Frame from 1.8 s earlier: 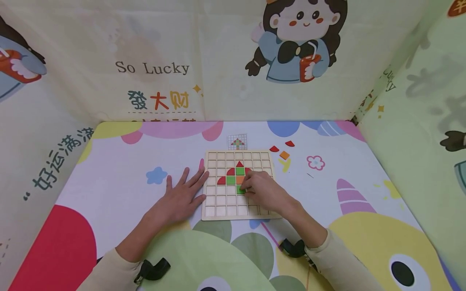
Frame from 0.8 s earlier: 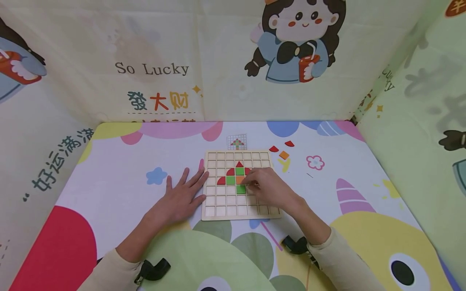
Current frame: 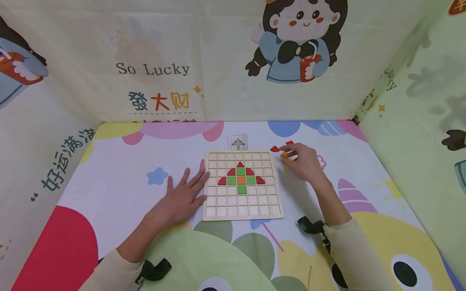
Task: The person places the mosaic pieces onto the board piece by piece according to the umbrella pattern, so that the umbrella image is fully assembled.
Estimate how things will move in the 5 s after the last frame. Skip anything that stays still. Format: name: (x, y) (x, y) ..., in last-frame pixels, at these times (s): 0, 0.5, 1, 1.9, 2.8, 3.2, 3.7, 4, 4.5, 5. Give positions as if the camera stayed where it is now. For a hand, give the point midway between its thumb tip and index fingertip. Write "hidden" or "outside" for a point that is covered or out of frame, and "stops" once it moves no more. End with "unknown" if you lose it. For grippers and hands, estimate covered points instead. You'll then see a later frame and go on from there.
orange square tile: (285, 156) (286, 156) (285, 156) (279, 164) (249, 189) (243, 200) stops
right hand: (283, 156) (287, 155) (286, 156) (279, 164) (250, 191) (244, 203) (243, 204) (242, 203) (241, 204) (265, 170)

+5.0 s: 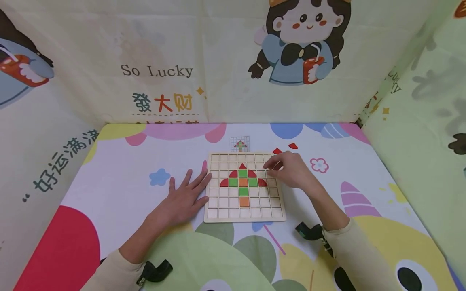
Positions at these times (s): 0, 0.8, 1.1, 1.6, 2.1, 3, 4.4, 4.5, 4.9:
red quarter-circle tile: (293, 146) (293, 146) (291, 147) (288, 151) (275, 167) (250, 204) (245, 214) stops
right hand: (267, 172) (293, 147) (293, 148) (289, 152) (275, 169) (249, 205) (244, 218) stops

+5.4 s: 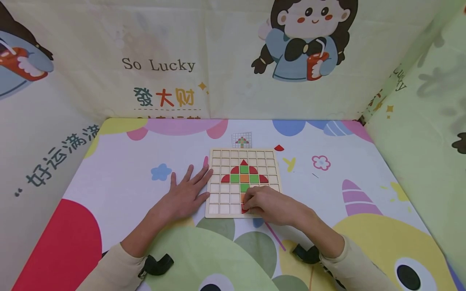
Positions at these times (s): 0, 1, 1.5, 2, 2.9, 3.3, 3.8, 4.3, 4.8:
red quarter-circle tile: (279, 148) (279, 148) (279, 148) (279, 148) (272, 156) (263, 166) (250, 185) (239, 200) (235, 207)
right hand: (244, 215) (282, 152) (278, 150) (280, 149) (272, 158) (262, 169) (249, 189) (238, 207) (233, 213)

